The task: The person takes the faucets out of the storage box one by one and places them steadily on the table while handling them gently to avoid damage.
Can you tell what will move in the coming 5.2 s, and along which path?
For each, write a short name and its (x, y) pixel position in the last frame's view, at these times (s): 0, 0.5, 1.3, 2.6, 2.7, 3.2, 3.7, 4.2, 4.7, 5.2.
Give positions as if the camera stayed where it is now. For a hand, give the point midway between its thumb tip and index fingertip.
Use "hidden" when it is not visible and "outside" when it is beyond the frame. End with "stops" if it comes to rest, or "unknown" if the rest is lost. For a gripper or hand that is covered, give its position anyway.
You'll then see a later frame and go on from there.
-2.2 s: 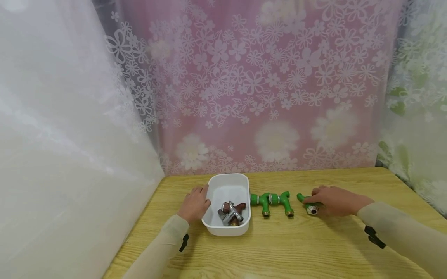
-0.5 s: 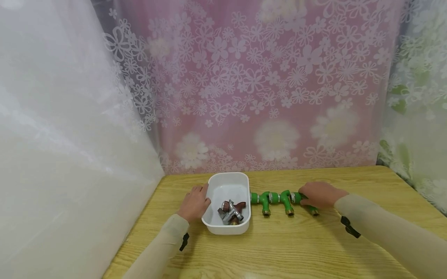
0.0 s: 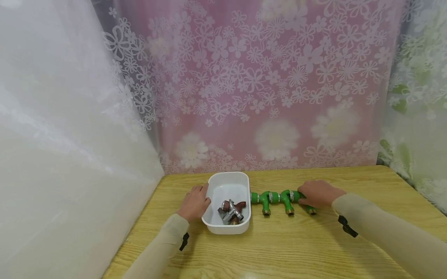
silver chrome faucet: (232, 212) (232, 212) (232, 212) (232, 212) (232, 212) (227, 215) (228, 215) (229, 215) (231, 209) (243, 202)
right hand: (305, 202) (304, 199) (273, 195) (232, 209) (231, 210) (237, 212) (237, 213) (238, 212) (242, 207) (253, 201)

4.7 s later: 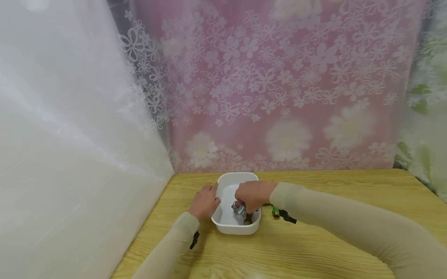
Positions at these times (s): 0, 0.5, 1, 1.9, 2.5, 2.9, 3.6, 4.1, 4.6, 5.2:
silver chrome faucet: (240, 209) (253, 203) (271, 197) (312, 194) (331, 194) (341, 198) (341, 205) stops
right hand: (251, 207) (263, 202) (279, 199) (318, 196) (337, 196) (346, 200) (347, 206) (346, 206) (342, 206) (342, 204)

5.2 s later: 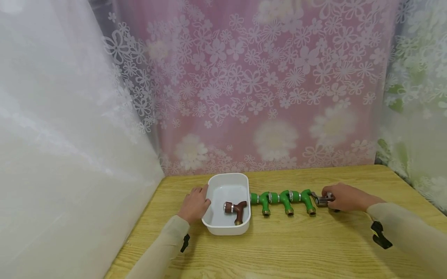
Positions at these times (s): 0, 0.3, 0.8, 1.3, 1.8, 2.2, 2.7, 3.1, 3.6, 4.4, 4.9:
right hand: (328, 201) (328, 198) (311, 193) (284, 193) (261, 194) (245, 195) (233, 197) (230, 200) (231, 203) (231, 208) (229, 207)

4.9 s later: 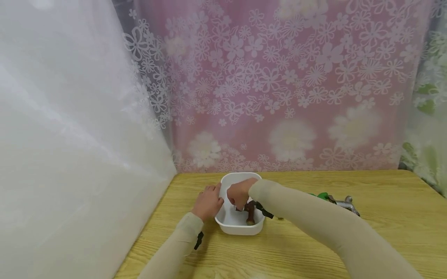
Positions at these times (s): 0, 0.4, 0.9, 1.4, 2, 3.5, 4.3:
brown faucet: (249, 208) (246, 202) (253, 197) (273, 194) (306, 192) (372, 202) (376, 207)
right hand: (242, 207) (239, 203) (243, 197) (261, 194) (295, 192) (356, 201) (364, 201)

